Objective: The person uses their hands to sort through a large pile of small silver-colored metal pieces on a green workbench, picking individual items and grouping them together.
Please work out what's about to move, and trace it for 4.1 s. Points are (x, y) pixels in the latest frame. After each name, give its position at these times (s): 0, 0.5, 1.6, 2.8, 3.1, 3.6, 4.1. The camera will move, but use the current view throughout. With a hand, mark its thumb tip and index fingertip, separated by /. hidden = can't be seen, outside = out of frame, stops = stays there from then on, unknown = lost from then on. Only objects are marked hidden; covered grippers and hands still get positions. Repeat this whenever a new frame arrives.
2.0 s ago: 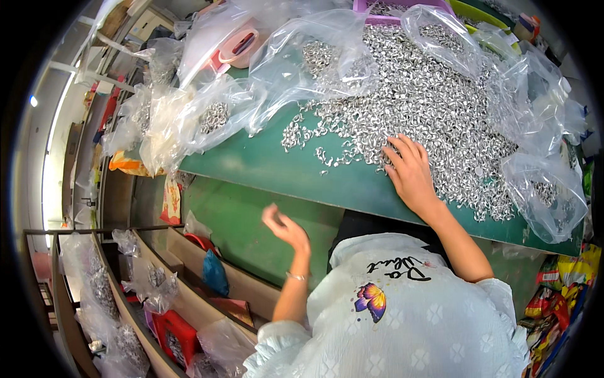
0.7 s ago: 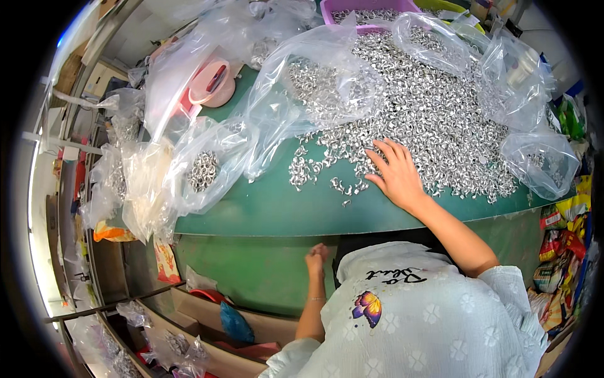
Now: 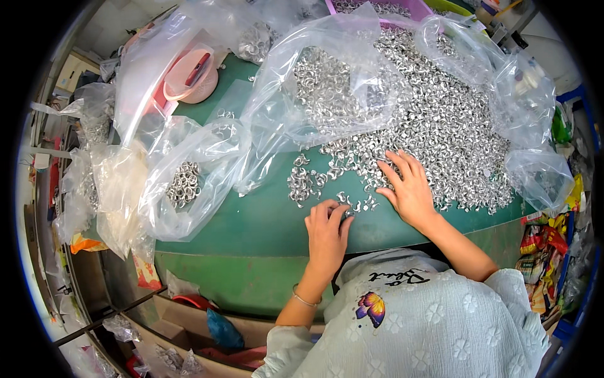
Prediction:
tiny clump of silver metal pieces: (364, 203) (364, 203) (364, 203) (364, 203) (364, 203) (332, 205) (348, 216)
curved silver metal piece: (343, 198) (343, 198) (315, 213) (316, 216) (315, 216) (299, 213) (299, 213)
left hand: (351, 221)/(347, 206) (335, 216)/(335, 207) (315, 220)/(311, 215) (301, 218)/(303, 215) (312, 221)/(308, 215) (333, 224)/(326, 206) (360, 226)/(353, 210)
right hand: (377, 190)/(380, 162) (379, 191)/(379, 166) (369, 196)/(361, 180) (356, 210)/(349, 196) (350, 205)/(345, 189) (355, 213)/(344, 198) (353, 196)/(332, 181)

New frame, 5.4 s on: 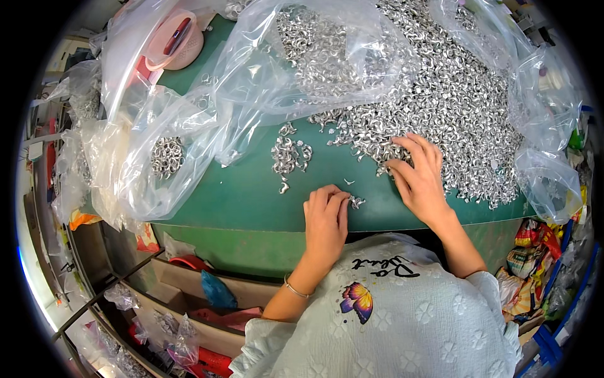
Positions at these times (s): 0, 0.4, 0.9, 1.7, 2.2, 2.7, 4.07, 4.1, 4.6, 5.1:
curved silver metal piece: (283, 188) (283, 188) (283, 188) (283, 188) (283, 188) (283, 188) (283, 188) (283, 188) (283, 188) (271, 179)
left hand: (344, 199)/(345, 190) (333, 186)/(332, 180) (336, 188)/(333, 180) (358, 199)/(355, 178) (355, 197)/(353, 183) (310, 169)/(301, 149) (323, 237)/(328, 239) (321, 235)/(326, 237) (298, 227)/(299, 221) (282, 179)/(270, 169)
right hand: (389, 176)/(388, 166) (354, 184)/(353, 175) (380, 156)/(379, 148) (393, 190)/(388, 171) (394, 142)/(398, 128) (398, 167)/(402, 158) (433, 221)/(433, 221) (430, 218)/(430, 218) (413, 246)/(410, 236) (319, 161)/(305, 146)

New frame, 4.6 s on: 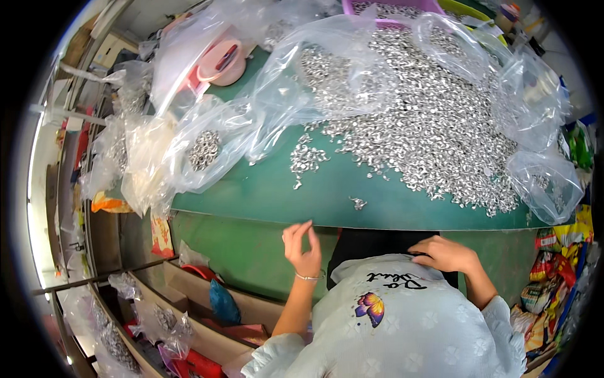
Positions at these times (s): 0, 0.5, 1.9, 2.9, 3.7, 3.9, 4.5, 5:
small bunch of curved silver metal pieces: (306, 158) (304, 160) (300, 158) (288, 168) (284, 174) (282, 179) (289, 189) (293, 187)
left hand: (307, 228)/(307, 221) (298, 186)/(288, 176) (297, 181)/(293, 173) (294, 182)/(277, 167) (284, 184)/(273, 169) (287, 183)/(280, 176) (283, 199)/(276, 183) (306, 199)/(281, 175)
right hand: (413, 255)/(412, 247) (329, 170)/(318, 157) (328, 159)/(327, 153) (325, 162)/(316, 149) (307, 172)/(299, 160) (313, 166)/(312, 159) (311, 180)/(305, 173) (318, 189)/(316, 184)

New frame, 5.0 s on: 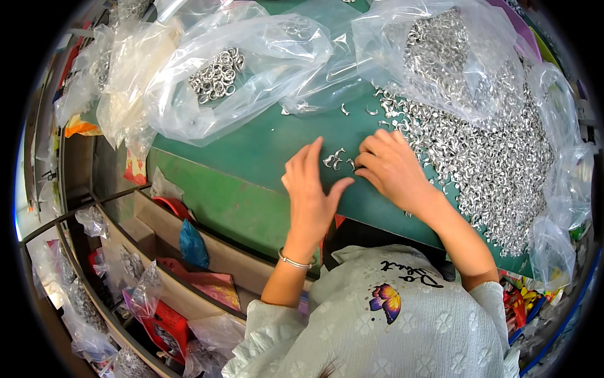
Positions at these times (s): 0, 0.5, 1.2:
small bunch of curved silver metal pieces: (333, 160) (322, 156) (313, 157)
left hand: (343, 178)/(323, 140) (334, 166)/(322, 142) (379, 205)/(379, 198)
right hand: (363, 171)/(364, 165) (358, 154)/(351, 142) (410, 154)/(410, 139)

